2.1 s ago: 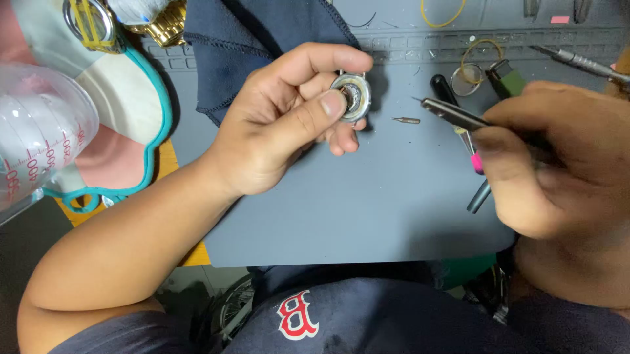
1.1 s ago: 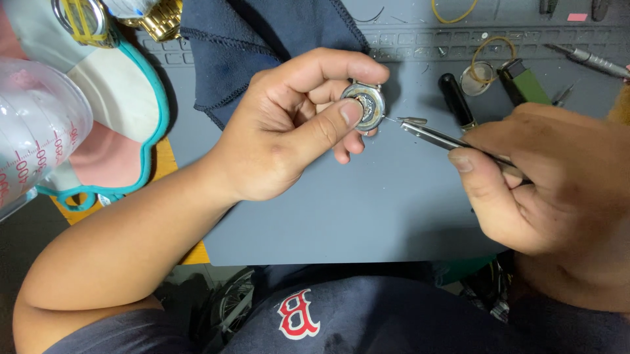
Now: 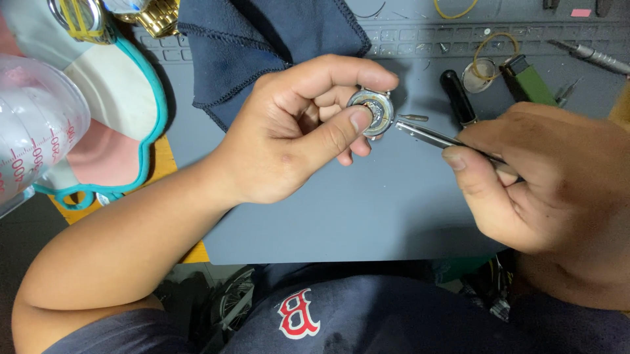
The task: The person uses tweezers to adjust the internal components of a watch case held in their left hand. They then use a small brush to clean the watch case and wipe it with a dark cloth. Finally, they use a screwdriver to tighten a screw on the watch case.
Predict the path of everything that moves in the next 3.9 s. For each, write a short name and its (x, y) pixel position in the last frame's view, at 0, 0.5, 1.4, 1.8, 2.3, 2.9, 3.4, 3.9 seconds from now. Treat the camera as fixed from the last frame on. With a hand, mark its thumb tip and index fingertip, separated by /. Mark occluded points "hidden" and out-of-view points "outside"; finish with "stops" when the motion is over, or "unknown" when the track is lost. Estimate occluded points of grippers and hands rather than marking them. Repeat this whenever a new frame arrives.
round steel watch case: (371, 112) (375, 123) (360, 110) (354, 103) (369, 139) (386, 161) stops
steel tweezers: (459, 148) (448, 151) (511, 133) (422, 208) (545, 137) (480, 133) (469, 128) (467, 125)
left hand: (366, 115)/(387, 84) (372, 130)/(391, 93) (355, 115)/(374, 90) (345, 111)/(369, 82) (357, 144)/(382, 122) (377, 167)/(395, 156) stops
right hand: (460, 143)/(477, 174) (462, 149)/(460, 169) (487, 131)/(510, 121) (394, 200)/(396, 199) (519, 164)/(503, 140) (469, 148)/(452, 156) (455, 140)/(443, 145) (451, 137)/(440, 140)

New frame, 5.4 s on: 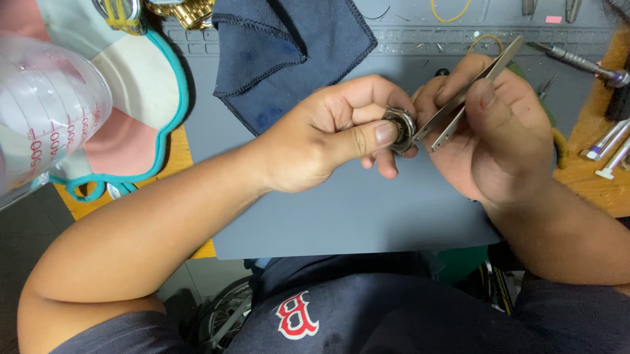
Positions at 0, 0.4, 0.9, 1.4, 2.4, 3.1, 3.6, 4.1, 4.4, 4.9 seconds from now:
round steel watch case: (400, 130) (399, 130) (397, 131) (398, 128) (399, 121) (397, 120) (393, 117) (386, 119) (386, 109) (391, 124)
steel tweezers: (470, 92) (468, 92) (468, 94) (473, 95) (524, 141) (517, 148) (513, 144) (504, 142) (555, 129) (483, 155)
left hand: (392, 131)/(412, 121) (392, 131)/(411, 121) (392, 133)/(411, 127) (393, 132)/(408, 124) (394, 124)/(408, 115) (393, 122)/(408, 115) (389, 121)/(401, 113) (382, 122)/(393, 117) (383, 115)/(391, 103) (387, 136)/(387, 112)
right hand: (476, 92)/(444, 102) (474, 91)/(441, 101) (474, 91)/(439, 100) (478, 94)/(447, 100) (501, 136)/(502, 124) (481, 132)/(481, 130) (461, 121)/(474, 124) (450, 131)/(457, 118) (546, 133)/(544, 103) (422, 121)/(430, 119)

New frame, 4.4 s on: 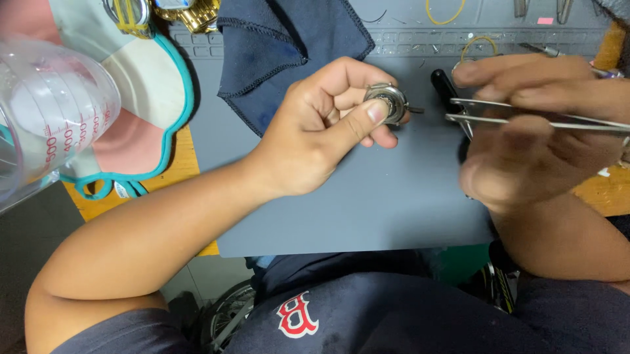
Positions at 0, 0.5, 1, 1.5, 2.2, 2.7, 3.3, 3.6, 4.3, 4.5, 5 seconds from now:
round steel watch case: (385, 103) (389, 118) (385, 119) (376, 101) (371, 91) (372, 98) (366, 92) (343, 55) (302, 125) (310, 133) (371, 144)
steel tweezers: (541, 117) (476, 148) (451, 143) (483, 139) (451, 152) (465, 144) (474, 109) (377, 158) (393, 143) stops
black brush with pink bristles: (453, 100) (453, 100) (453, 100) (453, 100) (453, 100) (453, 100) (453, 100) (453, 100) (453, 100) (453, 100) (497, 133)
green lighter: (501, 66) (501, 66) (501, 66) (501, 66) (501, 66) (501, 66) (501, 66) (501, 66) (497, 86) (496, 90) hidden
left hand: (382, 109)/(390, 98) (386, 129)/(386, 106) (385, 130)/(385, 110) (376, 108)/(374, 92) (372, 106)/(374, 83) (370, 107)/(373, 89) (367, 105)/(367, 86) (323, 55)/(342, 39) (266, 121)/(304, 125) (309, 176)/(317, 87) (379, 179)/(375, 119)
right hand: (534, 121)/(533, 94) (420, 115)/(427, 113) (415, 116)/(419, 125) (440, 112)/(449, 86) (403, 144)/(407, 90) (414, 137)/(404, 92) (464, 119)/(457, 69) (393, 147)/(383, 150) (372, 100)/(387, 79) (507, 110)/(511, 96) (486, 139)/(495, 100)

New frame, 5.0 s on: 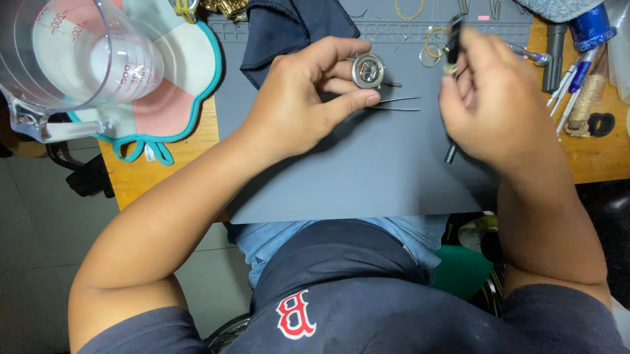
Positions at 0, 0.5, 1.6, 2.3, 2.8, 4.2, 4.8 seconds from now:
round steel watch case: (367, 71) (362, 39) (368, 51) (370, 53) (367, 54) (363, 35) (355, 19)
black brush with pink bristles: (453, 54) (440, 34) (427, 59) (445, 63) (425, 77) (409, 97) (504, 18)
left hand: (374, 100)/(369, 51) (373, 57)/(360, 20) (378, 71)/(366, 32) (379, 70)/(371, 33) (379, 71)/(371, 33) (340, 33)/(378, 33) (350, 29)/(359, 11)
right hand: (452, 81)/(454, 50) (419, 25)/(433, 10) (413, 37)/(420, 30) (420, 47)/(435, 39) (399, 64)/(410, 54) (393, 84)/(404, 80) (482, 21)/outside

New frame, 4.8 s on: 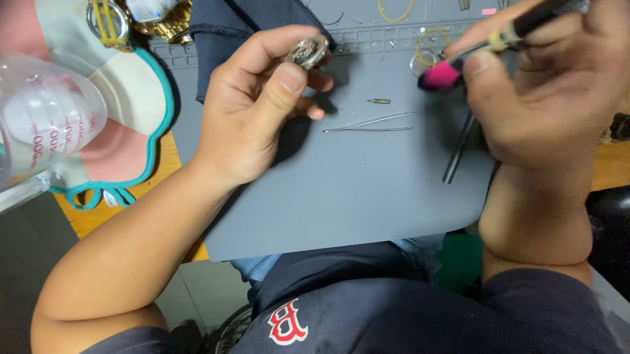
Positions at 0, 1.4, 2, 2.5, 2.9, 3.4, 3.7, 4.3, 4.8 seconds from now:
round steel watch case: (307, 53) (293, 63) (278, 90) (258, 84) (305, 68) (324, 73) (332, 81) (327, 93) (332, 96)
black brush with pink bristles: (500, 41) (390, 121) stops
round steel watch back cover: (423, 65) (423, 65) (423, 65) (423, 65) (402, 67) (399, 70) (356, 89) (359, 97) (335, 106)
yellow rubber band: (433, 47) (393, 77) (397, 46) stops
left hand: (299, 73)/(314, 37) (288, 81)/(296, 41) (300, 106)/(261, 79) (277, 96)/(234, 71) (318, 94)/(291, 44) (328, 103)/(323, 48) (319, 101)/(328, 59) (306, 80)/(320, 82) (314, 94)/(325, 82)
right hand: (471, 45)/outside (412, 73)/(416, 70) (433, 119)/(443, 56) (405, 88)/(431, 60) (401, 82)/(416, 51) (401, 63)/(421, 64) (378, 117)/(392, 90) (369, 106)/(391, 87) (351, 115)/(362, 106)

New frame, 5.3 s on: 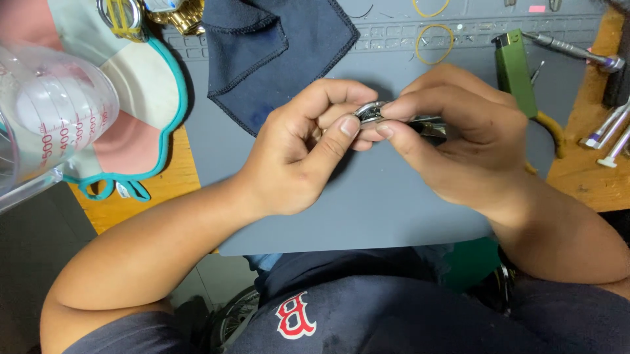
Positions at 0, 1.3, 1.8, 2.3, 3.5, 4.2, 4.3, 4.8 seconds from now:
round steel watch case: (369, 110) (400, 28) stops
round steel watch back cover: (375, 121) (374, 122) (379, 131) (386, 103) hidden hidden hidden hidden
dark blue cloth: (274, 47) (274, 47) (274, 47) (281, 43) (358, 154) (341, 170) (335, 170) (354, 177)
left hand: (356, 124)/(372, 101) (364, 144)/(381, 100) (359, 139)/(391, 112) (272, 82)/(254, 89) (357, 155)/(343, 142) (342, 140)/(358, 135) (336, 140)/(329, 142) (350, 155)/(350, 148)
right hand: (383, 119)/(391, 112) (389, 124)/(388, 135) (387, 131)/(408, 117) (396, 99)/(405, 94) (382, 170)/(384, 140) (383, 159)/(390, 144) (386, 156)/(385, 138) (396, 154)/(408, 126)

